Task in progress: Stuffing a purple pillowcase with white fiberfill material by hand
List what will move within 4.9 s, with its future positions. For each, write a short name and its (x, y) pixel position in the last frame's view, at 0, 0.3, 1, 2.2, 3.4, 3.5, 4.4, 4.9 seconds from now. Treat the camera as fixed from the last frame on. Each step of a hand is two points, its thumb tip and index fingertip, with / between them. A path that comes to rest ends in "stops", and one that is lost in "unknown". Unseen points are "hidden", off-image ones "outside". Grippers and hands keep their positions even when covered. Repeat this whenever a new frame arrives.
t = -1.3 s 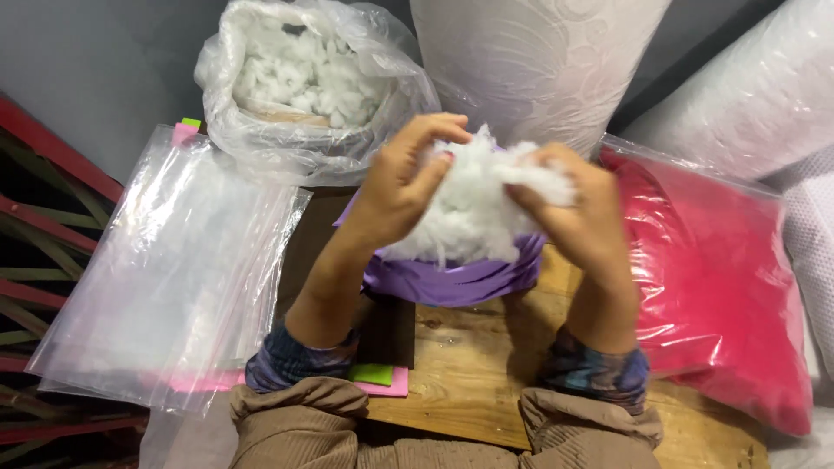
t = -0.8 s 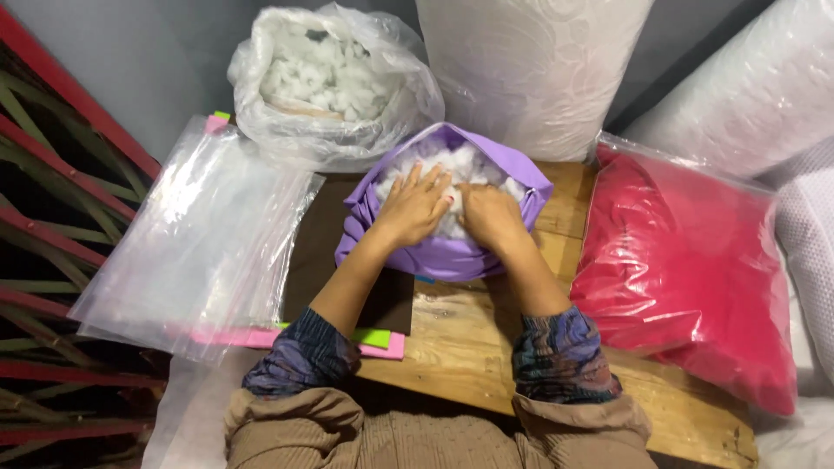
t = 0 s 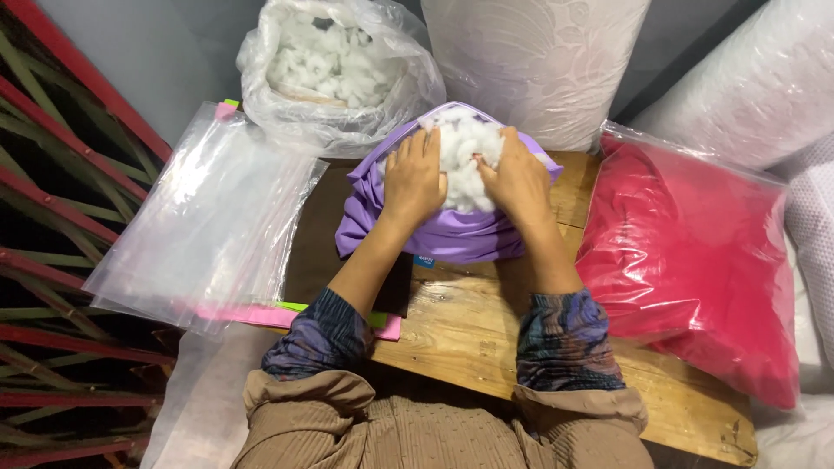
large clump of white fiberfill: (463, 156) (468, 153) (447, 165) (465, 172) (462, 163) (464, 170) (470, 166) (454, 182)
left hand: (440, 172)/(434, 130) (440, 175)/(432, 121) (359, 168)/(370, 160) (453, 184)/(459, 162) (450, 179)/(456, 137) (443, 186)/(446, 153) (451, 187)/(452, 174) (316, 71)/(310, 45)
right hand: (478, 158)/(501, 139) (480, 167)/(517, 104) (439, 201)/(452, 192) (473, 174)/(472, 141) (459, 164)/(460, 130) (451, 181)/(453, 150) (459, 189)/(466, 161) (386, 104)/(383, 60)

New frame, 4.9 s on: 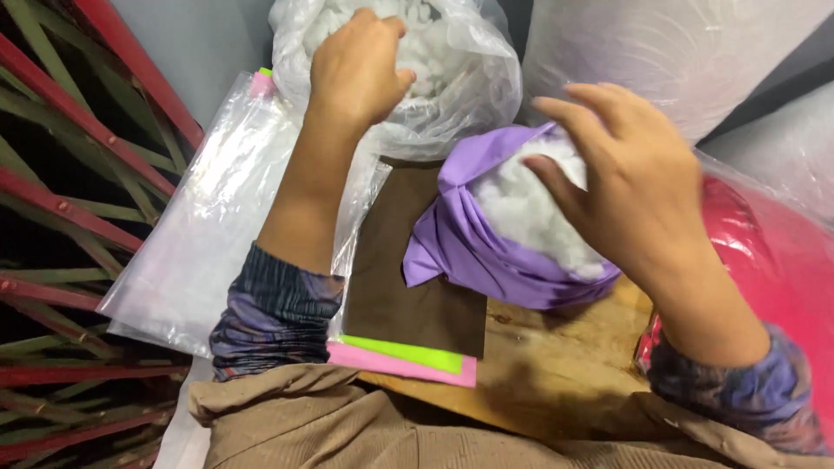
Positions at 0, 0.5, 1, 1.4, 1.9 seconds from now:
small tuft of white fiberfill: hidden hidden (411, 40) outside (617, 176)
left hand: (401, 73)/(398, 38) (405, 78)/(406, 63) (390, 47)/(397, 38) (441, 4)/outside (604, 173)/(609, 150)
right hand: (530, 152)/(548, 98) (423, 57)/(419, 49) (449, 46)/(457, 49) outside (620, 221)/(624, 200)

